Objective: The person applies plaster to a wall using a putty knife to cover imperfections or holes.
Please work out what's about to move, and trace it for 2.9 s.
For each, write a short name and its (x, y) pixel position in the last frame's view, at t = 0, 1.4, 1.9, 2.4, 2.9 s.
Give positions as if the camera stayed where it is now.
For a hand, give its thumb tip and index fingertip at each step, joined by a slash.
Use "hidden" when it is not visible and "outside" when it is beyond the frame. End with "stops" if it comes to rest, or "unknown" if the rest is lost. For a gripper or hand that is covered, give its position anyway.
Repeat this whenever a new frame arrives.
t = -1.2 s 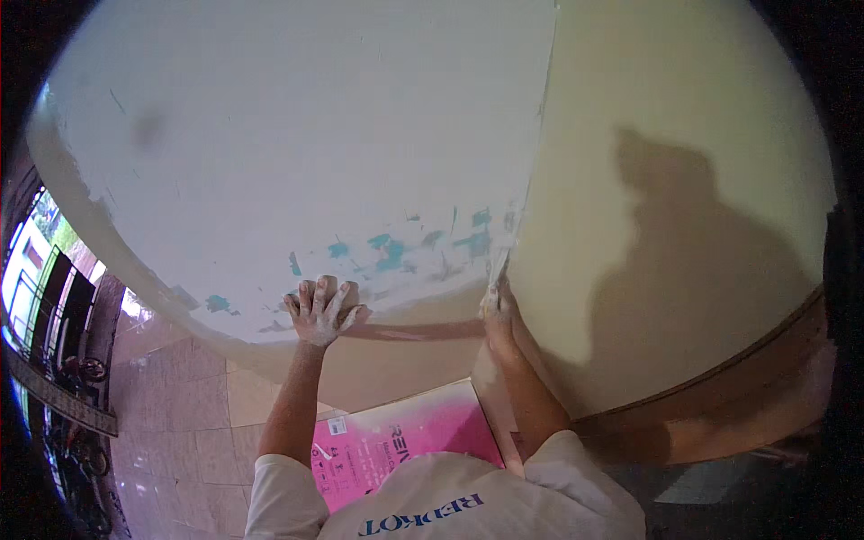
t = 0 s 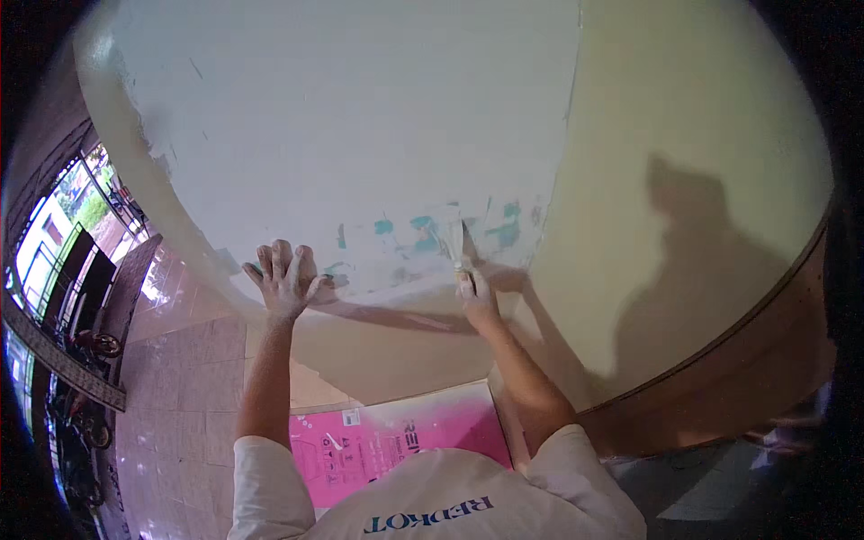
plaster-covered putty knife: (456, 252) (405, 307) (397, 298) (437, 308) (447, 301)
left hand: (314, 275)/(295, 247) (325, 279)/(306, 252) (326, 279)/(308, 254) (335, 312)/(321, 282) (363, 306)/(353, 271)
right hand: (460, 276)/(457, 278) (402, 317)/(403, 321) (399, 307)/(398, 311) (444, 318)/(442, 324) (450, 317)/(447, 319)

